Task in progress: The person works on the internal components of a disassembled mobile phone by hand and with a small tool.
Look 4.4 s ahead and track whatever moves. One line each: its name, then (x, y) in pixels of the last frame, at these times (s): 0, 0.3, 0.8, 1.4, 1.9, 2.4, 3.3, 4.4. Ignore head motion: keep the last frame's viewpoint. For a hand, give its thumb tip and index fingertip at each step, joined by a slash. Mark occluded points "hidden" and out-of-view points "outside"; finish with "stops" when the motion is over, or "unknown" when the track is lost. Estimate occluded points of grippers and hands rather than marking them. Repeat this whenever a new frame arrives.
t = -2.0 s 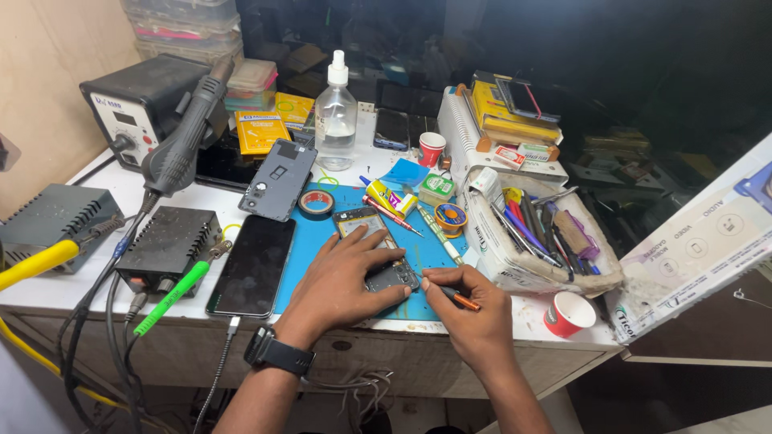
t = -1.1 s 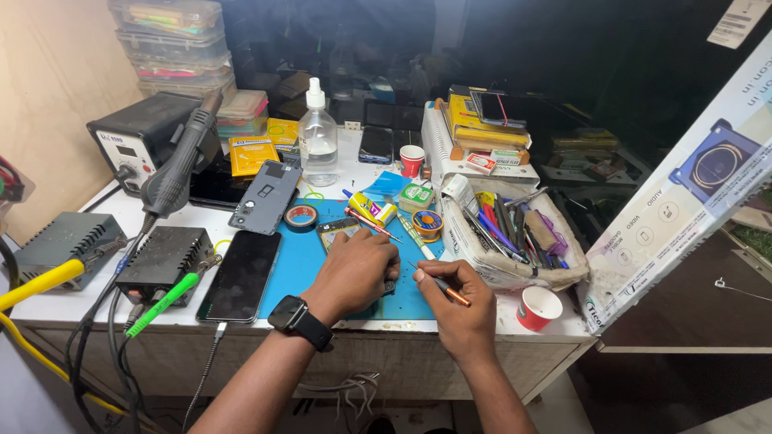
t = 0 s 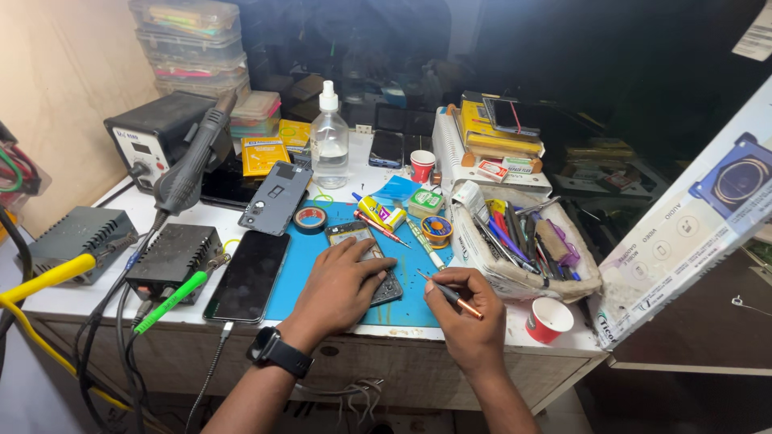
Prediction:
small black precision screwdriver with copper end: (451, 295) (434, 287) (425, 300) (418, 305) (418, 306) (409, 306) (419, 309) (420, 305)
right hand: (429, 288)/(437, 280) (415, 283)/(418, 275) (405, 296)/(414, 295) (400, 295)/(409, 296) (401, 296)/(405, 295) (394, 297)/(401, 293) (401, 298)/(405, 295) (401, 294)/(405, 291)

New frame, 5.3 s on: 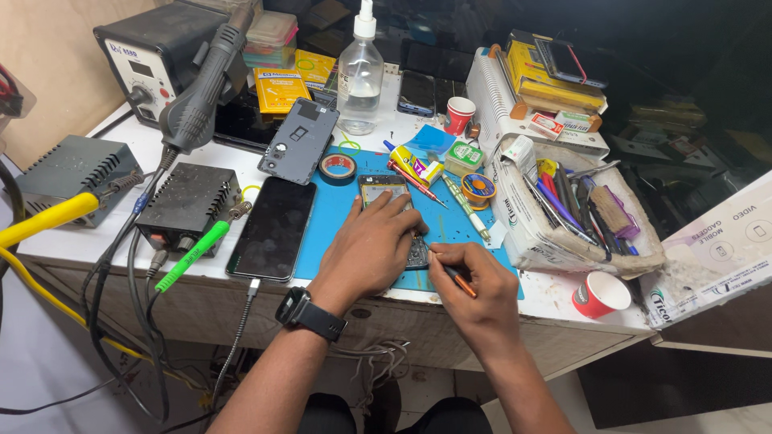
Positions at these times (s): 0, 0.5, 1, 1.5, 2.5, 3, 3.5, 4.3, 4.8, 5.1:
small black precision screwdriver with copper end: (451, 272) (458, 267) (448, 266) (456, 260) (449, 257) (448, 254) (453, 255) (513, 256) (511, 253) (491, 242)
left hand: (411, 235)/(419, 229) (409, 230)/(417, 209) (407, 233)/(407, 198) (407, 232)/(407, 197) (407, 233)/(405, 197) (412, 233)/(420, 220) (421, 235)/(416, 230) (436, 214)/(431, 211) (445, 199)/(429, 204) (400, 211)/(399, 194)
right hand: (434, 262)/(443, 260) (437, 256)/(441, 253) (430, 254)/(439, 257) (437, 246)/(442, 246) (430, 246)/(434, 246) (430, 244)/(433, 244) (433, 244)/(436, 243) (495, 231)/(498, 234) (486, 241)/(500, 232) (493, 223)/(466, 221)

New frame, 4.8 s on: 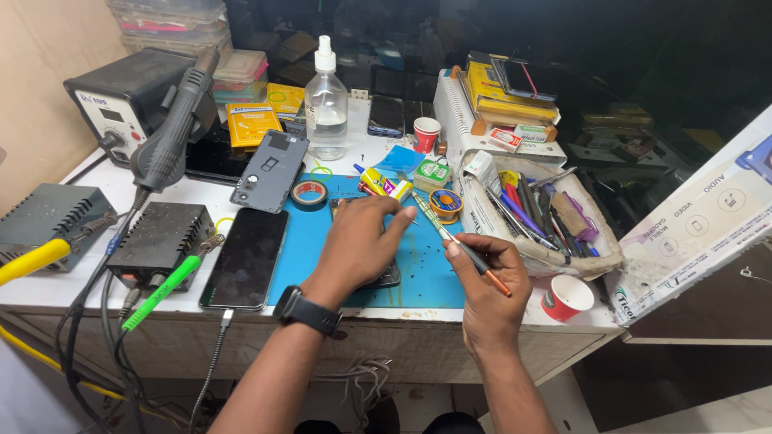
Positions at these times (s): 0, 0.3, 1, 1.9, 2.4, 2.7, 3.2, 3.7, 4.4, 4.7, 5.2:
small black precision screwdriver with copper end: (478, 262) (459, 252) (435, 243) (433, 253) stops
left hand: (412, 215)/(399, 221) (370, 230)/(369, 213) (376, 238)/(377, 224) (371, 241)/(387, 226) stops
right hand: (453, 252)/(466, 242) (458, 234)/(435, 234) (414, 241)/(413, 236) (410, 254)/(415, 253) stops

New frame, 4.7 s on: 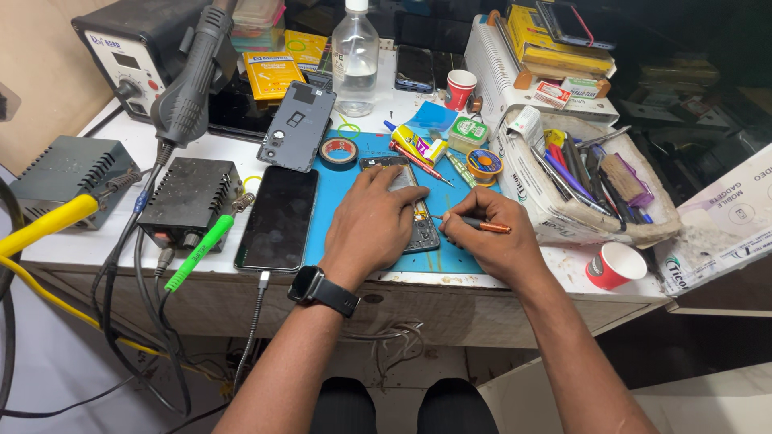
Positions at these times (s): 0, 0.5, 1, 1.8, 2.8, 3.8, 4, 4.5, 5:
small black precision screwdriver with copper end: (472, 223) (470, 221) (472, 222) (495, 203) (485, 203) (477, 220) stops
right hand: (447, 220)/(452, 221) (450, 218)/(452, 220) (450, 218)/(453, 220) (472, 194)/(461, 179) (462, 203)/(456, 194) (454, 217)/(461, 220) stops

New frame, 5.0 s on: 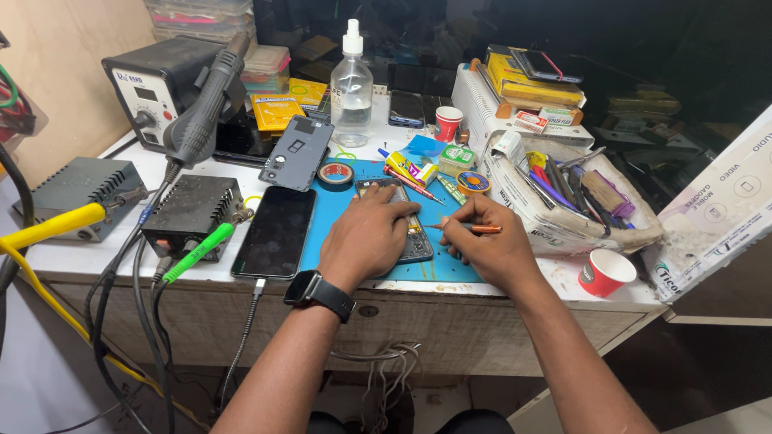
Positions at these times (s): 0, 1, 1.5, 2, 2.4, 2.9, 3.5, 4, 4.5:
small black precision screwdriver with copper end: (464, 227) (459, 233) (448, 234) (456, 233) (446, 240) (450, 233) (456, 234) (480, 225) (492, 222)
left hand: (402, 218)/(416, 204) (402, 218)/(417, 205) (403, 216)/(416, 204) (402, 215)/(414, 202) (403, 215)/(415, 202) (403, 214)/(415, 203) (402, 216)/(414, 201) (413, 222)/(417, 213) (421, 223)/(418, 222)
right hand: (443, 222)/(451, 228) (437, 231)/(450, 231) (430, 234)/(442, 228) (439, 233)/(445, 224) (429, 239)/(439, 231) (433, 226)/(442, 227) (438, 227)/(446, 226) (460, 210)/(464, 214) (474, 205)/(477, 209)

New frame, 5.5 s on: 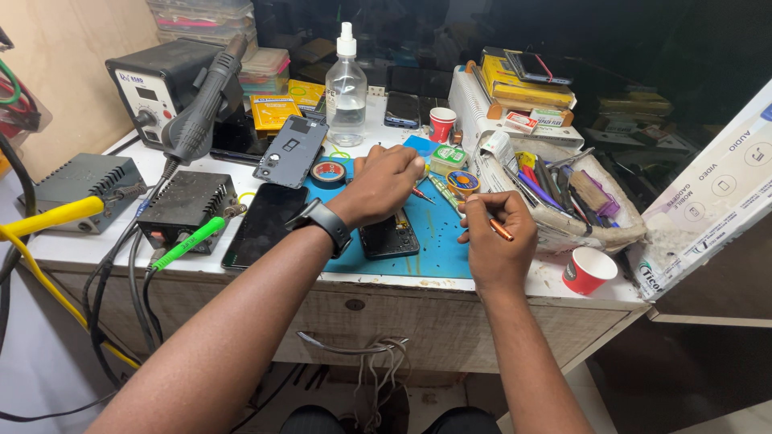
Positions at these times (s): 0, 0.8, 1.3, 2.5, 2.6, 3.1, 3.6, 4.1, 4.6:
small black precision screwdriver with copper end: (487, 219) (463, 219) (449, 257) stops
left hand: (423, 162)/(420, 176) (398, 203)/(391, 187) (394, 202)/(393, 190) stops
right hand: (473, 198)/(474, 201) (443, 206)/(448, 206) (429, 245)/(440, 249) (430, 259)/(436, 256) (430, 258)/(437, 257) (428, 254)/(436, 254) stops

